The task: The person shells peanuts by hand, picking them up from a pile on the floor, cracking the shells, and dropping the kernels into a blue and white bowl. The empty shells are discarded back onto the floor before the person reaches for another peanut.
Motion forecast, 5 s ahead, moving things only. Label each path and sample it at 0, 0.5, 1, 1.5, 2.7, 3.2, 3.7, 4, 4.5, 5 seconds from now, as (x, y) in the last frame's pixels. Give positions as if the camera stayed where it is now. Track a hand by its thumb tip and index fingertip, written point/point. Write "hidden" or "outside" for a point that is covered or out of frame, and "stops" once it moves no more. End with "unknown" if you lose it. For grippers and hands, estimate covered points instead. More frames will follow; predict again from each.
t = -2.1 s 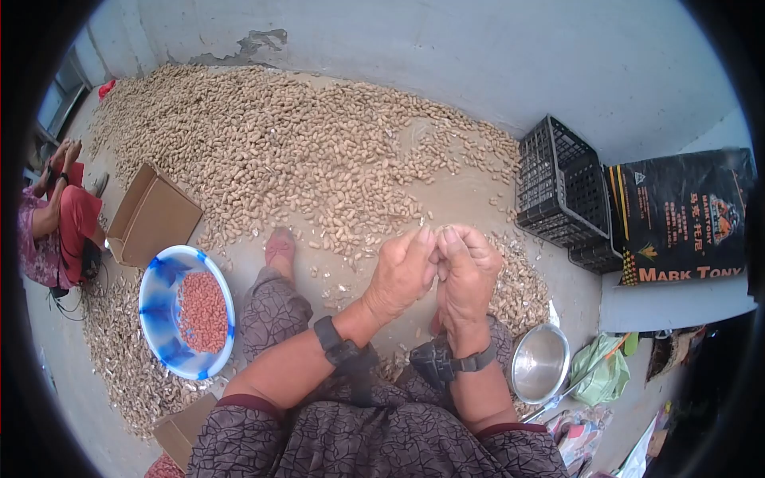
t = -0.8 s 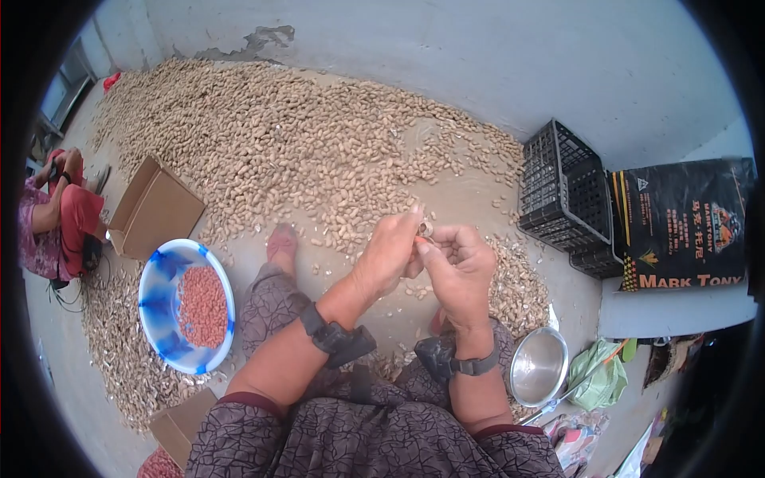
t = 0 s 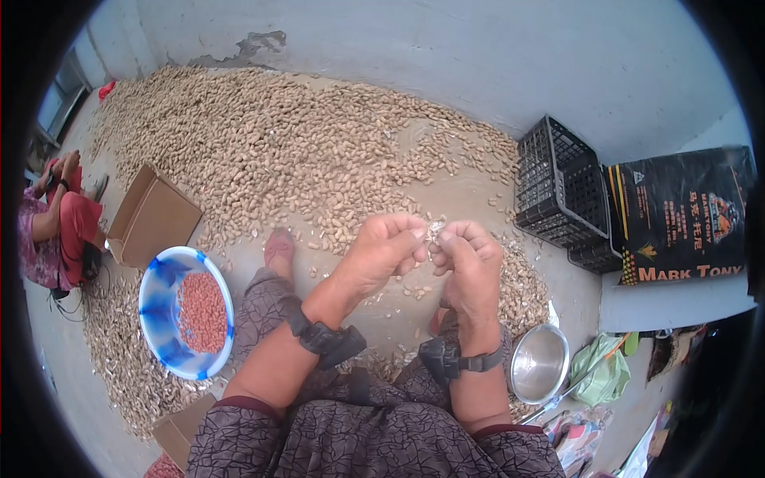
left hand: (423, 231)/(429, 235) (421, 229)/(428, 234) (428, 236)/(430, 237) (425, 235)/(428, 236) (420, 224)/(426, 240) (427, 221)/(431, 243) (442, 243)/(432, 256) (436, 241)/(432, 261) (428, 225)/(429, 254) (437, 239)/(435, 256)

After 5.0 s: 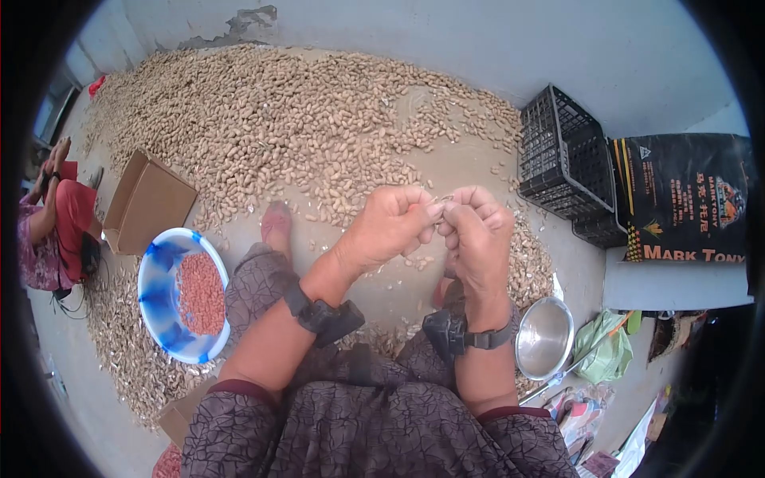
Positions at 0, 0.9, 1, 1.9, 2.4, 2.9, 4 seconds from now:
left hand: (439, 205)/(437, 223) (421, 204)/(442, 203) (418, 198)/(432, 208) (154, 195)/(168, 208) (159, 262)/(161, 275) (147, 147)/(175, 145) (359, 207)/(355, 205)
right hand: (450, 205)/(444, 204) (435, 213)/(430, 196) (439, 213)/(434, 193) (426, 278)/(433, 257) (443, 272)/(452, 258) (431, 267)/(438, 261) (428, 260)/(425, 262)

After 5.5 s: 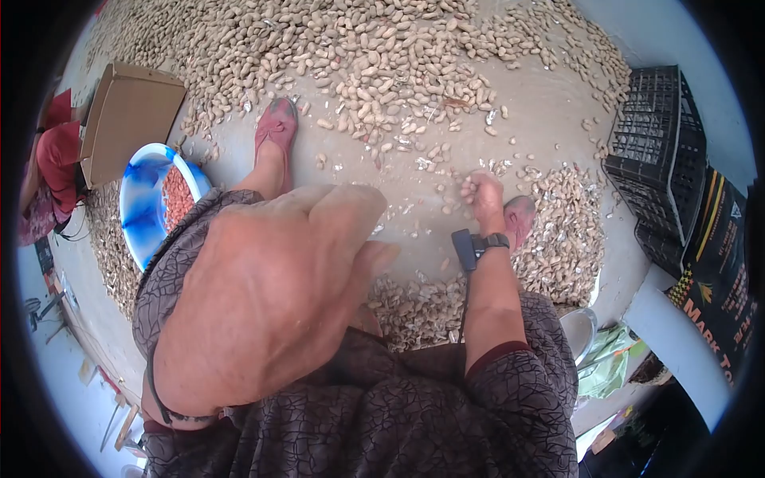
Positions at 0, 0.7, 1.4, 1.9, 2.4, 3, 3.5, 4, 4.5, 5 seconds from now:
left hand: (339, 256)/(357, 211) (322, 269)/(331, 237) (338, 273)/(335, 235) (340, 272)/(335, 232) (344, 284)/(337, 247) (343, 282)/(345, 245) (320, 282)/(320, 240) (324, 268)/(311, 247) (316, 270)/(301, 249) (304, 264)/(290, 248)
right hand: (473, 175)/(471, 178) (474, 204)/(477, 209) (467, 198)/(463, 202) (438, 218)/(438, 226) (450, 208)/(460, 212) (438, 212)/(436, 214) (460, 189)/(464, 191) (462, 184)/(461, 193) (441, 200)/(449, 191) (443, 181)/(438, 190)

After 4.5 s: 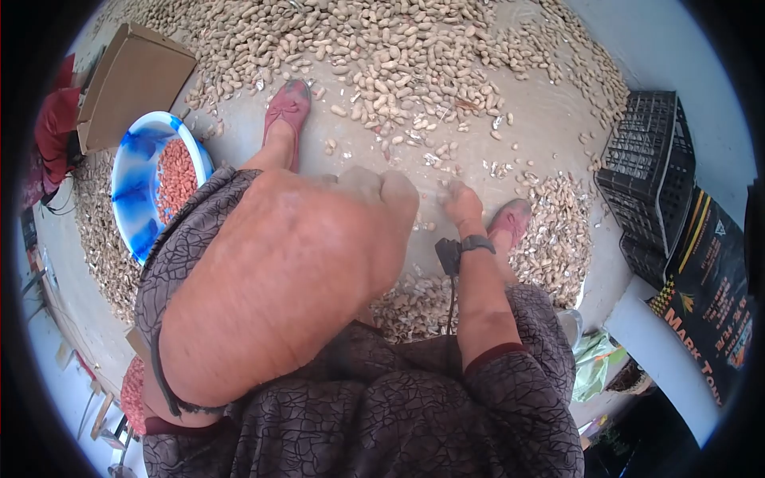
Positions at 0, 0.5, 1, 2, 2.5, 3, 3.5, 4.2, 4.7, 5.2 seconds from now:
peanut in shell: hidden (452, 180) (433, 106) (538, 238) (571, 251) (599, 254) (623, 262) (585, 241) (607, 259) (604, 262)
left hand: (372, 238)/(364, 213) (364, 229)/(354, 210) (390, 121)/(361, 92) (553, 264)/(512, 240) (573, 234)/(561, 251) (599, 211)/(591, 236) (616, 248)/(615, 259) (575, 204)/(576, 251) (577, 264)/(584, 274) (576, 267)/(601, 249)
right hand: (443, 197)/(451, 189) (450, 178)/(445, 185) (450, 101)/(449, 111) (565, 235)/(549, 225) (593, 256)/(579, 241) (627, 273)/(620, 250) (649, 269)/(650, 242) (602, 260)/(608, 237) (643, 263)/(638, 236) (646, 272)/(640, 235)

